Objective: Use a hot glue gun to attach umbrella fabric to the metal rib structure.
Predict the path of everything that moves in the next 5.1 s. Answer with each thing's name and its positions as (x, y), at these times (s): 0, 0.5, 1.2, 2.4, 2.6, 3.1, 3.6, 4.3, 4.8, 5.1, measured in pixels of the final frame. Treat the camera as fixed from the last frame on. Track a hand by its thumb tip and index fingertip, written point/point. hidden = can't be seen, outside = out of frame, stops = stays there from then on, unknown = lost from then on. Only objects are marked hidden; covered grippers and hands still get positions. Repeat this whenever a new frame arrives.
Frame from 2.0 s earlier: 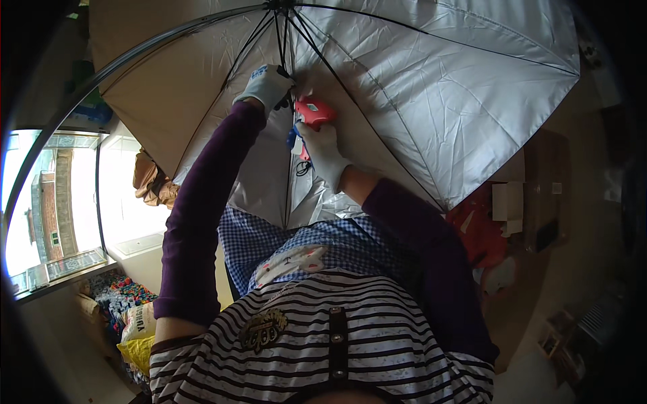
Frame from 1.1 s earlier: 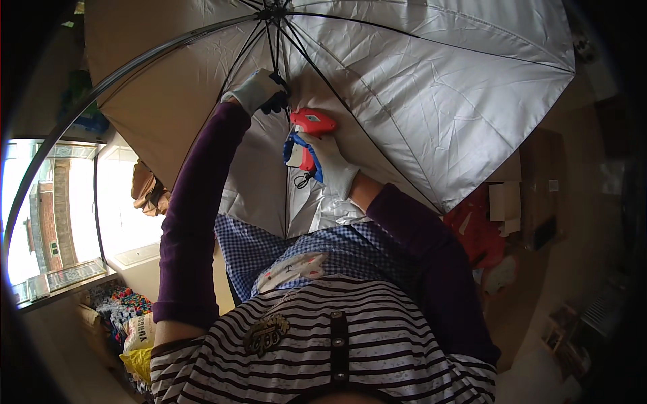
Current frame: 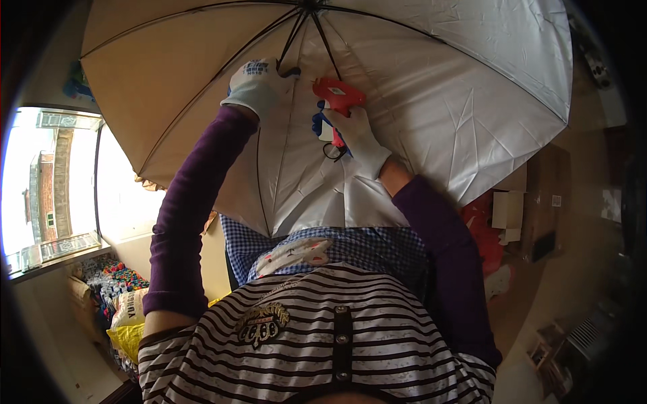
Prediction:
brown umbrella with silver lining: (323, 86) (332, 85) (331, 85) (307, 58) (324, 69) (333, 76) (338, 79) (331, 80) (322, 67) (311, 56)
red tagging gun: (339, 96) (342, 90) (329, 114) (338, 87) (346, 87) (344, 94) (330, 111) (333, 103) (332, 104) (365, 127)
left hand: (291, 74)/(271, 70) (307, 74)/(303, 82) (304, 74)/(304, 84) (252, 41)/(249, 47) (246, 47)/(232, 41) (305, 69)/(295, 75) (303, 72)/(299, 82) (301, 75)/(305, 80) (303, 74)/(306, 79) (293, 79)/(292, 82)
right hand: (327, 110)/(324, 109) (328, 104)/(328, 109) (316, 126)/(317, 133) (327, 100)/(324, 95) (332, 100)/(331, 96) (330, 108)/(328, 108) (311, 121)/(311, 125) (323, 110)/(317, 114) (320, 110)/(314, 117) (355, 135)/(353, 130)

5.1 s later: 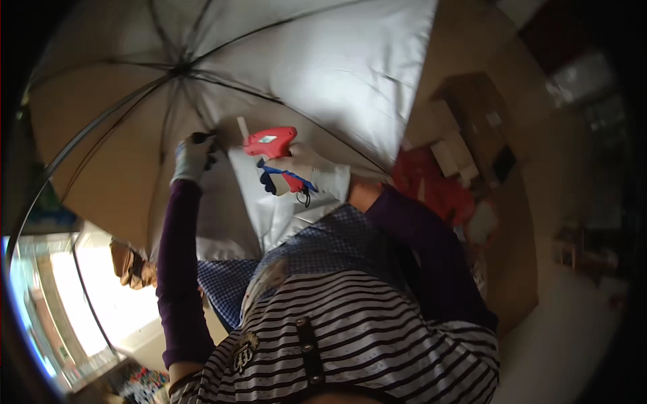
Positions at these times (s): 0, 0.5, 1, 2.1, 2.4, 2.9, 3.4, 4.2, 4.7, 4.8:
brown umbrella with silver lining: (217, 111) (206, 110) (222, 91) (29, 140) (42, 181) (122, 189) (173, 184) (177, 201) (142, 228) (143, 233)
red tagging gun: (271, 144) (465, 193) (462, 198) hidden hidden hidden hidden hidden hidden hidden
left hand: (211, 136)/(212, 139) (140, 127)/(153, 123) (171, 77)/(180, 71) unknown
right hand: (270, 156)/(269, 153) (455, 181)/(455, 186) (444, 196)/(443, 203) (265, 203)/(240, 211) (245, 226)/(237, 236) (213, 191)/(219, 198) (223, 180)/(231, 189) (197, 172)/(181, 150) outside outside

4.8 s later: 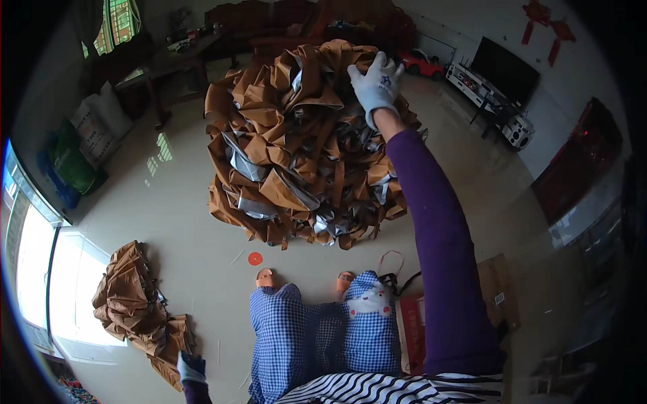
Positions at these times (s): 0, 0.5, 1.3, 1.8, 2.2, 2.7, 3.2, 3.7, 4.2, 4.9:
brown umbrella with silver lining: (346, 63) (362, 49) (367, 263) (284, 371) (149, 308) (137, 324) (99, 292) (85, 288) (56, 294) (55, 329)
left hand: (179, 349)/(186, 348) (180, 320)/(181, 315) (267, 382)/(267, 364) (324, 384)/(323, 360) (188, 357)/(195, 336) (151, 322)/(164, 311) (147, 299)/(152, 297) (116, 283)/(124, 283) (72, 264)/(83, 266) (29, 250)/(38, 253)
right hand: (356, 66)/(381, 54) outside (503, 17)/(486, 30) unknown

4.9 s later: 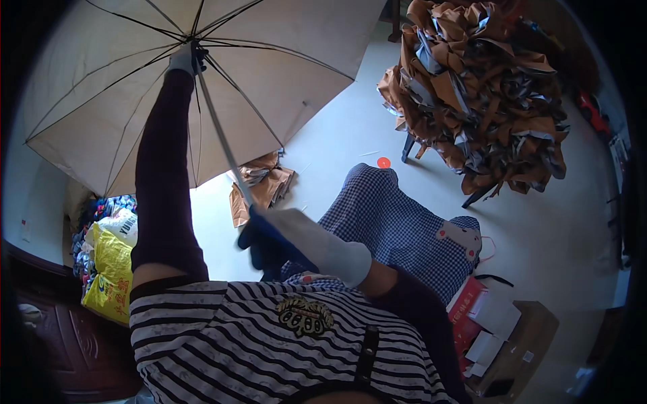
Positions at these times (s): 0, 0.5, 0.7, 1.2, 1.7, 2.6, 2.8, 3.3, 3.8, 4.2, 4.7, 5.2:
brown umbrella with silver lining: (197, 71) (354, 96) (402, 105) (387, 82) (389, 86) (392, 127) (392, 138) (387, 137) (383, 140) (383, 128) (384, 130) (371, 136)
left hand: (196, 37)/(202, 43) (325, 33)/(340, 22) (403, 62)/(402, 69) (409, 57)/(405, 70) (397, 63)/(397, 81) (299, 106)/(308, 96) (294, 108)/(304, 95) (336, 162)/(339, 138) (337, 156)/(336, 142) (338, 154)/(334, 145) (339, 160)/(335, 150) (346, 162)/(338, 152)
right hand: (259, 221)/(248, 235) (333, 196)/(342, 188) (359, 207)/(373, 200) (414, 187)/(435, 174) (413, 180)/(421, 172) (417, 173)/(420, 167) (416, 175)/(420, 173) (404, 202)/(429, 185) (427, 336)/(438, 344) (425, 337)/(439, 347) (437, 347)/(446, 360) (543, 355)/(553, 328)

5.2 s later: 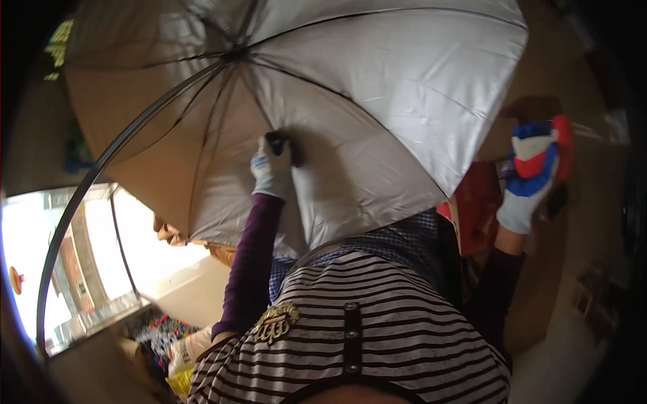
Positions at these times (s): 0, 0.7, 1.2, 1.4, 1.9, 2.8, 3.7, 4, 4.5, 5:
brown umbrella with silver lining: (283, 106) (281, 92) (285, 88) (284, 86) (284, 87) (284, 81) (275, 79) (297, 79) stops
red tagging gun with long cord: (556, 146) (283, 102) (282, 109) (282, 108) (287, 107) (283, 100) (295, 108) (313, 96) (299, 100) (297, 108)
left hand: (286, 141)/(273, 140) (259, 123)/(255, 117) (262, 122)/(259, 118) (261, 122)/(257, 116) (262, 124)/(258, 117) (258, 122)/(262, 117) (216, 108)/(208, 98) (230, 107)/(212, 96) (288, 150)/(269, 139) (274, 124)/(266, 119)
right hand: (555, 148)/(545, 122) (273, 114)/(274, 120) (274, 122)/(280, 128) (273, 122)/(279, 127) (280, 118)/(279, 120) (278, 108)/(272, 110) (295, 123)/(292, 123) (296, 108)/(295, 112) (291, 111)/(298, 121) (288, 122)/(291, 131)

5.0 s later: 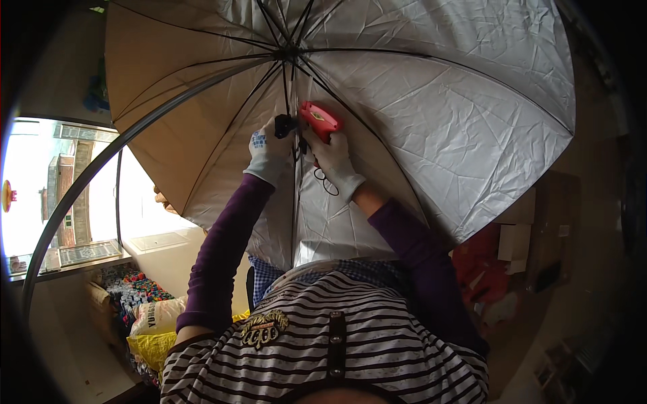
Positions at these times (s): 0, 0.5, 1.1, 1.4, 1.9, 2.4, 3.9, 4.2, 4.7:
red tagging gun with long cord: (319, 120) (326, 120) (325, 115) (323, 113) (330, 114) (335, 122) (330, 114) (332, 113) (322, 117)
left hand: (293, 129)/(288, 121) (294, 128)/(293, 122) (290, 126)/(290, 127) (289, 127)/(289, 127) (306, 126)/(302, 121) (253, 98)/(241, 81) (293, 130)/(295, 129) (295, 128)/(297, 128) (299, 132)/(295, 126)
right hand: (307, 132)/(308, 141) (313, 128)/(310, 124) (321, 132)/(314, 126) (318, 128)/(311, 121) (321, 133)/(316, 128) (329, 143)/(327, 135) (330, 126)/(319, 116) (328, 129)/(321, 113) (311, 127)/(308, 127)

